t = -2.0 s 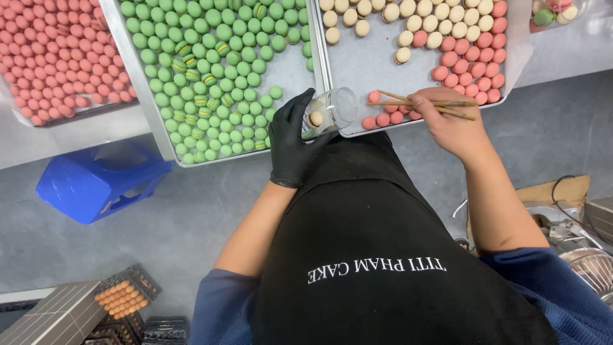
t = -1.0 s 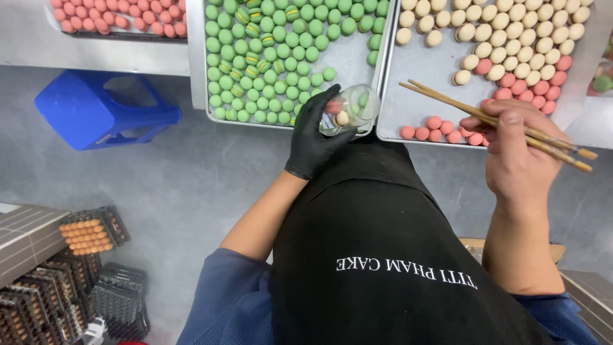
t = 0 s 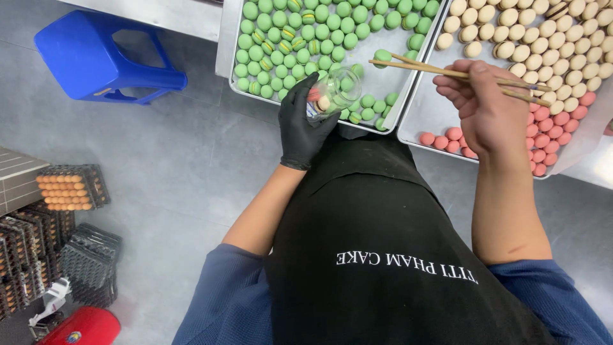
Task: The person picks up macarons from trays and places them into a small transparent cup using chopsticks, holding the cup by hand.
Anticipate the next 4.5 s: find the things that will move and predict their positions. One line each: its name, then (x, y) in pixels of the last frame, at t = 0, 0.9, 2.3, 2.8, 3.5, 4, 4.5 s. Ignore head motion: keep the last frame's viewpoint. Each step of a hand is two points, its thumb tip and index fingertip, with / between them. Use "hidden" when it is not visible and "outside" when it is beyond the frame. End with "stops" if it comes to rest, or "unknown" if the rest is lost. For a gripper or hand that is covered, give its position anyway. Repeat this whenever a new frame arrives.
small transparent cup: (333, 93) (372, 115) (374, 113) (392, 113) (387, 119) (386, 117) (382, 120)
pair of wooden chopsticks: (460, 76) (444, 161) (525, 138) (540, 175) (565, 179) (546, 125) (511, 135)
pink macaron: (314, 94) (358, 96) (369, 98) (388, 105) (395, 111) (388, 106) (385, 109)
green macaron: (382, 58) (355, 113) (369, 116) (377, 124) (383, 132) (381, 130) (378, 130)
cream macaron: (507, 99) (507, 99) (500, 104) (454, 117) (385, 117) (380, 114) (376, 116)
left hand: (340, 112)/(316, 75) (377, 123)/(359, 85) (387, 124)/(376, 77) (394, 139)/(394, 90) (399, 145)/(400, 102) (398, 139)/(392, 93) (393, 139)/(387, 93)
right hand: (480, 65)/(461, 67) (429, 149)/(421, 145) (531, 130)/(519, 127) (557, 169)/(536, 159) (568, 171)/(546, 161) (546, 121)/(538, 119) (499, 136)/(505, 128)

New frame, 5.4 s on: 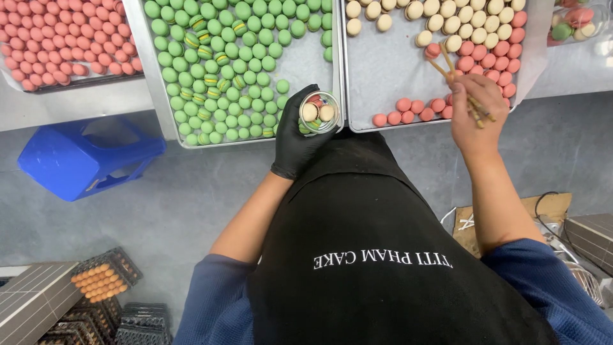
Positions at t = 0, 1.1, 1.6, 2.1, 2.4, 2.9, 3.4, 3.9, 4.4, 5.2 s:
small transparent cup: (319, 112) (332, 124) (320, 115) (315, 114) (316, 112) (316, 111) (316, 108) (317, 112) (322, 120) (327, 116)
pair of wooden chopsticks: (462, 88) (393, 147) (384, 73) (355, 93) (357, 92) (377, 82) (407, 138) (457, 110) (485, 71) (477, 83)
pink macaron: (432, 51) (325, 134) (324, 120) (319, 119) (320, 118) (320, 117) (321, 116) (321, 118) (324, 126) (327, 126)
green macaron: (329, 54) (329, 54) (329, 54) (329, 54) (333, 53) (334, 66) (306, 114) (314, 103) (321, 110) (325, 110)
cream macaron: (423, 38) (423, 38) (423, 38) (423, 38) (423, 38) (423, 38) (423, 38) (423, 38) (423, 38) (394, 59)
left hand: (336, 127)/(313, 89) (347, 137)/(320, 95) (337, 128)/(306, 91) (333, 126)/(299, 91) (332, 125)/(297, 91) (332, 125)/(300, 90) (331, 123)/(300, 89) (331, 125)/(301, 91) (333, 132)/(309, 98) (336, 132)/(312, 97)
right hand: (458, 85)/(457, 78) (373, 160)/(364, 149) (373, 68)/(369, 69) (349, 105)/(346, 95) (351, 100)/(348, 89) (373, 76)/(369, 81) (406, 132)/(400, 124) (455, 107)/(451, 99) (494, 61)/(482, 61) (495, 74)/(472, 73)

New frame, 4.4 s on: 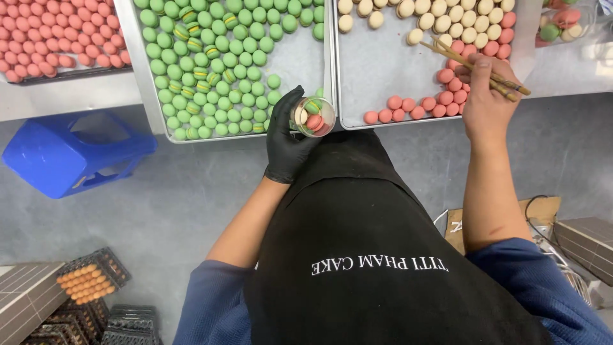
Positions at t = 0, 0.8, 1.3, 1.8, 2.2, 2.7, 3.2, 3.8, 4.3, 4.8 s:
small transparent cup: (313, 117) (318, 112) (325, 116) (328, 114) (326, 109) (319, 105) (321, 102) stops
pair of wooden chopsticks: (475, 69) (468, 80) (413, 134) (479, 98) (368, 72) (361, 61) (386, 55) (373, 13) (383, 9) (441, 41)
green macaron: (312, 106) (315, 107) (321, 108) (325, 107) (322, 102) (313, 99) stops
cream macaron: (414, 36) (387, 54) (332, 114) (334, 118) (331, 114) (327, 107) (330, 104) (331, 108) (330, 106) (330, 103)
green macaron: (319, 32) (319, 32) (319, 32) (319, 32) (319, 32) (340, 26) (329, 37) (339, 34) (345, 38) (352, 61)
left hand: (325, 129)/(301, 94) (328, 129)/(303, 93) (331, 132)/(313, 95) (333, 128)/(314, 92) (333, 125)/(308, 91) (328, 120)/(301, 87) (330, 117)/(303, 86) (330, 120)/(304, 88) (332, 119)/(305, 87) (330, 115)/(303, 85)
right hand: (485, 58)/(473, 59) (485, 71)/(463, 70) (409, 131)/(401, 132) (496, 88)/(479, 86) (362, 74)/(360, 65) (355, 69)/(353, 58) (386, 56)/(382, 55) (365, 15)/(366, 17) (375, 6)/(376, 11) (470, 19)/(455, 27)

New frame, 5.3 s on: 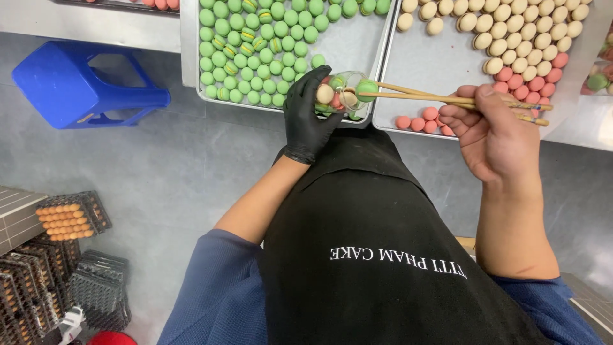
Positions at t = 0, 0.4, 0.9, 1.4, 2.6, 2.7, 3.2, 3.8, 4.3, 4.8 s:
small transparent cup: (343, 93) (344, 98) (353, 103) (348, 102) (353, 102) (353, 103) (357, 107) (413, 93) (428, 83) (430, 97)
pair of wooden chopsticks: (454, 100) (438, 121) (453, 135) (484, 146) (452, 139) (461, 144) (545, 167) (511, 164) (605, 186) (605, 156)
cream macaron: (325, 93) (326, 98) (335, 99) (331, 97) (337, 99) (337, 99) hidden hidden hidden hidden
green macaron: (337, 82) (340, 87) (349, 90) (347, 91) hidden hidden hidden hidden hidden (446, 101)
cream macaron: (349, 98) (353, 98) (361, 104) (354, 106) (361, 111) (362, 110) (364, 115) (417, 101) (433, 88) (428, 108)
green macaron: (367, 90) (346, 109) (347, 110) (339, 107) (346, 104) (346, 105) (350, 108) (409, 94) (425, 84) (423, 96)
pink macaron: hidden hidden hidden (459, 121) (380, 96) (366, 93) (367, 97) (434, 85) (454, 75) (465, 88)
left hand: (345, 109)/(327, 72) (350, 112)/(330, 74) (353, 116)/(342, 77) (355, 118)/(338, 75) (358, 120)/(347, 77) (359, 121)/(347, 77) (368, 127)/(360, 82) (419, 115)/(420, 71) (434, 103)/(440, 59) (435, 132)/(439, 67)
right hand: (487, 90)/(471, 88) (460, 114)/(438, 115) (459, 127)/(439, 123) (482, 138)/(477, 142) (472, 138)/(453, 128) (474, 144)/(452, 135) (572, 162)/(524, 157) (497, 151)/(489, 141) outside/(586, 168) outside/(588, 140)

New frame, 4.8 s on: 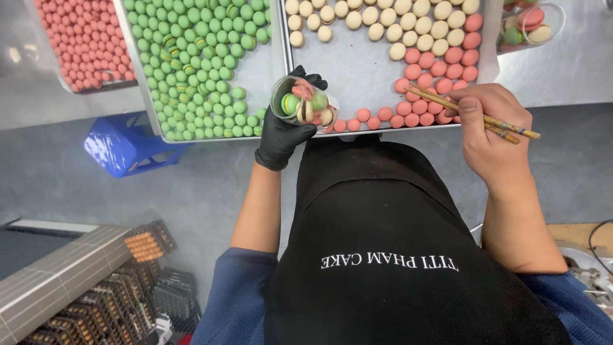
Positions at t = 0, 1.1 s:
small transparent cup: (302, 102) (266, 68)
pair of wooden chopsticks: (469, 112) (408, 104)
green macaron: (319, 101) (284, 64)
cream macaron: (305, 111) (266, 72)
green macaron: (290, 103) (250, 67)
pink macaron: (302, 90) (262, 48)
left hand: (318, 130)/(302, 74) (267, 92)/(263, 46)
right hand: (462, 90)/(454, 99) (400, 97)/(394, 96)

